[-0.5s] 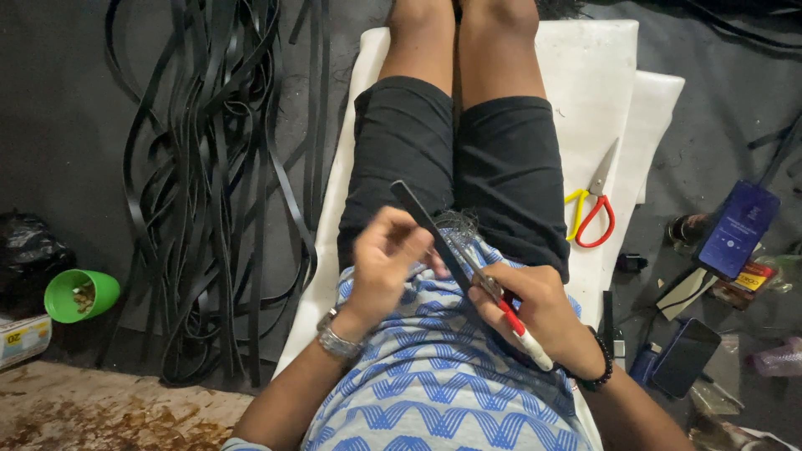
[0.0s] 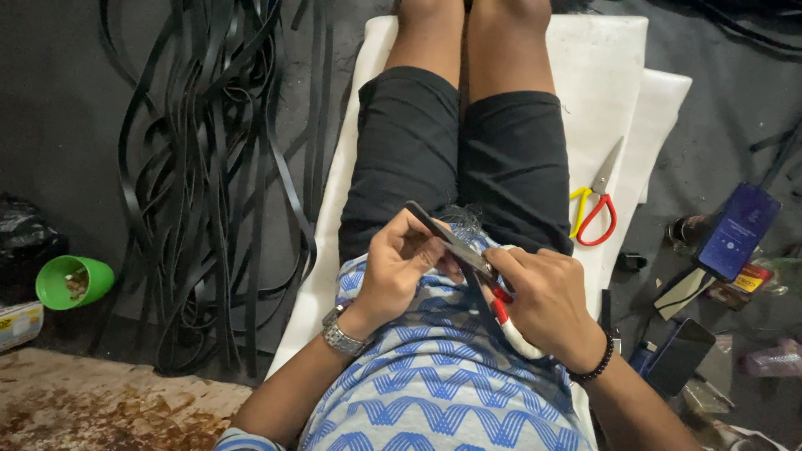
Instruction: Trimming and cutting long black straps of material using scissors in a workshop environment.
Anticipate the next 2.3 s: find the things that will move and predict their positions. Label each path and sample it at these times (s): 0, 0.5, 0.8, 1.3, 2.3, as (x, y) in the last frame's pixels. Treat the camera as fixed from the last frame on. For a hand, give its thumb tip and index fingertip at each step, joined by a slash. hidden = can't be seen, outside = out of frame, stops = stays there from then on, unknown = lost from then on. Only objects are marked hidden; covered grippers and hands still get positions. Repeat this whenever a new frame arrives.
black strap: (464, 266) (472, 278) (475, 276) (465, 277) (473, 286)
scissors with red and white handles: (494, 288) (496, 290) (514, 286) (522, 287) (495, 289)
left hand: (440, 240)/(442, 238) (453, 256)/(454, 255) (459, 256)/(461, 256) (421, 225)/(429, 225) (442, 246)/(452, 242)

